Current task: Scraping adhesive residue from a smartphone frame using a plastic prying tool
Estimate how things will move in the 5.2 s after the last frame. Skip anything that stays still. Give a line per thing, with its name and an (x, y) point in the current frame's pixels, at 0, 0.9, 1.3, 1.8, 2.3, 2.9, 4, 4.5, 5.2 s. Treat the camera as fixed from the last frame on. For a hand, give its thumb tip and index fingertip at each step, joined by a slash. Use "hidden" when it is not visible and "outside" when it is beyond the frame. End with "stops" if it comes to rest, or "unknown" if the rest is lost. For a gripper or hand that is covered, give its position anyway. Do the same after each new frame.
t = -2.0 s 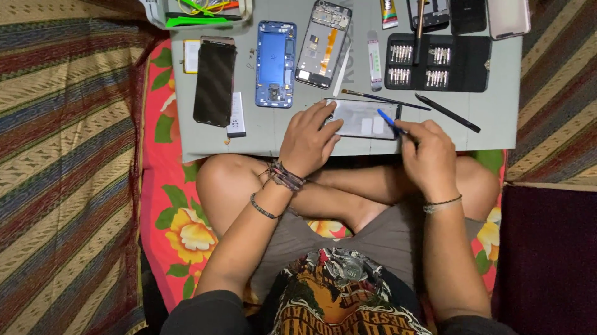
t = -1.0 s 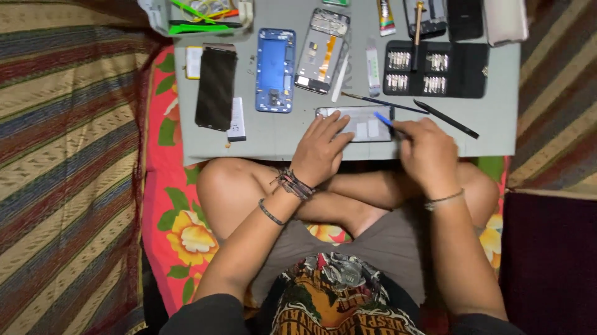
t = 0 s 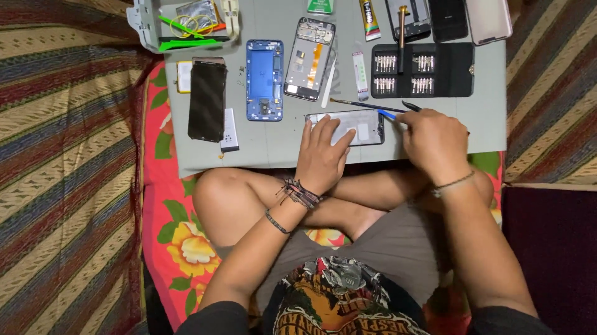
blue plastic prying tool: (396, 118) (380, 119) (393, 112) (392, 110) (387, 111) (385, 110) (383, 109) (410, 130) (387, 143)
right hand: (412, 132)/(403, 123) (394, 126)/(384, 126) (411, 119)/(406, 116) (408, 113)/(405, 109) (403, 116)/(399, 113) (399, 118)/(394, 111) (401, 111)/(397, 108) (415, 117)/(386, 116) (376, 120)/(374, 121)

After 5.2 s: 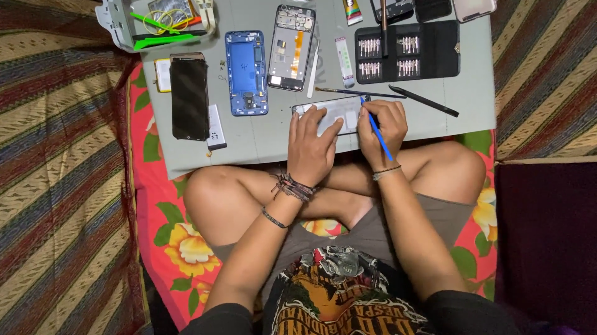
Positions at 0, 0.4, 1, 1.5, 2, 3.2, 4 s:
blue plastic prying tool: (377, 129) (376, 130) (378, 128) (381, 124) (392, 115) (389, 117) (384, 120)

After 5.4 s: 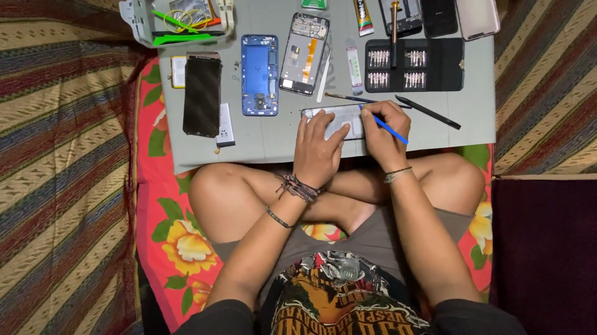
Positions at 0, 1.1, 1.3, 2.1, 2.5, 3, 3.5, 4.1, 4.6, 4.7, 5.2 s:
blue plastic prying tool: (384, 126) (391, 136) (393, 138) (399, 124) (396, 123) (391, 127) (395, 127) (391, 125) (395, 124) (397, 124) (389, 128)
right hand: (366, 112)/(364, 113) (381, 118)/(381, 120) (380, 116)/(386, 124) (382, 110)/(384, 114) (380, 109)/(381, 114) (373, 111)/(376, 118) (379, 110)/(380, 117) (376, 110)/(378, 115) (381, 106)/(383, 112) (381, 107)/(382, 113) (375, 109)/(376, 116)

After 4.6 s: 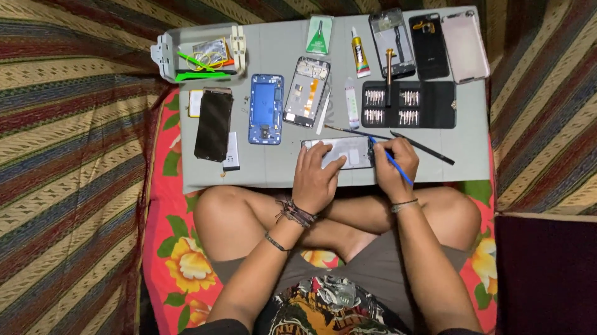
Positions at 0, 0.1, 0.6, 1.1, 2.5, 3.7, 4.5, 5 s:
blue plastic prying tool: (391, 161) (392, 162) (385, 165) (385, 168) (375, 169) (368, 170) (362, 171) (357, 172)
right hand: (378, 145)/(379, 150) (378, 145)/(379, 151) (372, 147)/(373, 153) (377, 148)/(376, 155) (371, 150)/(370, 155) (361, 150)/(362, 155) (359, 151)/(358, 156) (349, 153)/(350, 157)

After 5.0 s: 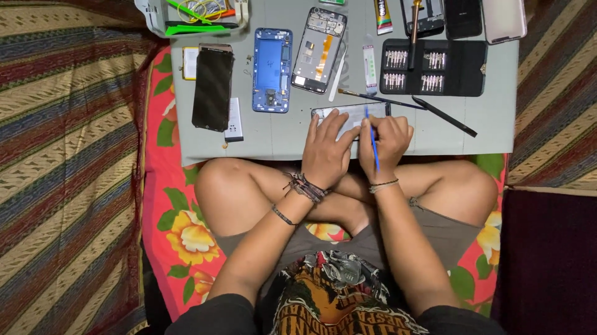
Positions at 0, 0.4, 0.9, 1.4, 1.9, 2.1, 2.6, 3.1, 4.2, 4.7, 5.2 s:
blue plastic prying tool: (372, 139) (395, 132) (407, 125) (407, 117) (396, 118) (401, 118) (393, 122) (387, 123) (396, 123) (399, 124) (394, 123)
right hand: (365, 117)/(366, 122) (379, 111)/(382, 114) (388, 107)/(392, 109) (382, 107)/(386, 105) (371, 109)/(376, 107) (374, 111)/(379, 107) (366, 109)/(371, 108) (361, 110)/(364, 107) (371, 111)/(377, 109) (374, 110)/(379, 108) (368, 110)/(374, 108)

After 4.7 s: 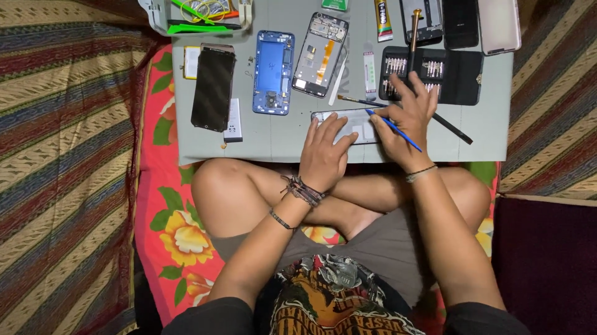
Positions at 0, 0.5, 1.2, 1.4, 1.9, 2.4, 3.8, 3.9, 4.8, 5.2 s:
blue plastic prying tool: (394, 129) (389, 129) (372, 130) (385, 129) (382, 131) (383, 133) (365, 140) (371, 141) (373, 143) (349, 150)
thin dark paintbrush: (380, 104) (380, 104) (380, 104) (380, 104) (380, 104) (380, 104) (380, 104) (380, 104) (380, 104) (397, 104)
left hand: (344, 143)/(357, 135) (345, 143)/(356, 135) (347, 142)/(352, 136) (347, 141)/(353, 136) (346, 142)/(352, 136) (346, 141)/(350, 136) (345, 143)/(348, 135) (337, 144)/(347, 134) (337, 146)/(330, 127) (341, 153)/(332, 124)
right hand: (370, 116)/(375, 114) (364, 116)/(370, 113) (349, 117)/(355, 114) (361, 116)/(367, 113) (360, 116)/(366, 116) (366, 116)/(371, 118) (354, 121)/(358, 120) (361, 121)/(366, 121) (366, 121)/(369, 119) (340, 128)/(344, 128)

